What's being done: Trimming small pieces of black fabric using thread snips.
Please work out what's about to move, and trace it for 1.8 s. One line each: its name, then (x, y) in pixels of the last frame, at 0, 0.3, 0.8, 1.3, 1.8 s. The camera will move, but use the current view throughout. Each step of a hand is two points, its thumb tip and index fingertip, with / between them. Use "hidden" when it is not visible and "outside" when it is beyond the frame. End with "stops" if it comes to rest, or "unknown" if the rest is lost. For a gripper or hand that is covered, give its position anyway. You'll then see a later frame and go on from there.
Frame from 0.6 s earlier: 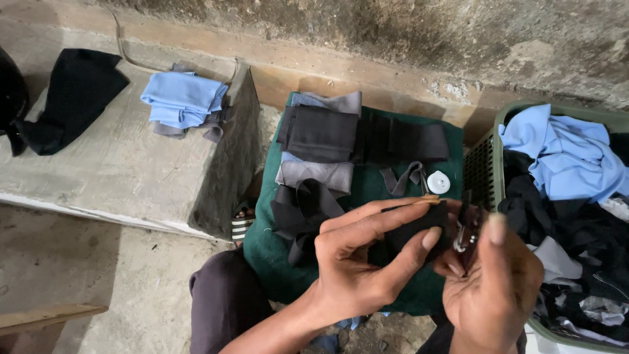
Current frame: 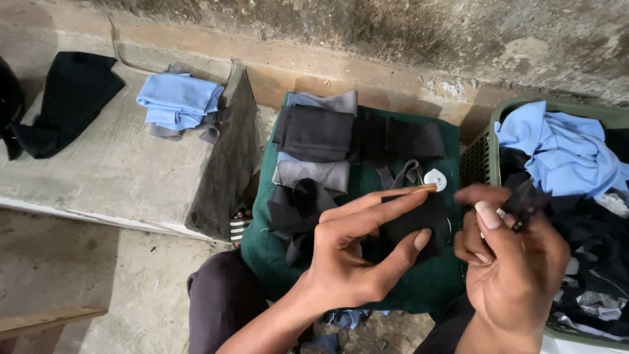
folded black fabric piece: (411, 226) (401, 219) (389, 212) (386, 207) (388, 205)
thread snips: (511, 214) (486, 232) (477, 229) (474, 222) (453, 226)
left hand: (424, 234)/(425, 193) (418, 238)/(405, 178) (411, 237)/(386, 166) (414, 235)/(380, 154) (413, 228)/(385, 151)
right hand: (487, 211)/(475, 203) (514, 220)/(454, 249) (529, 210)/(456, 256) (502, 206)/(455, 242) (470, 205)/(435, 232)

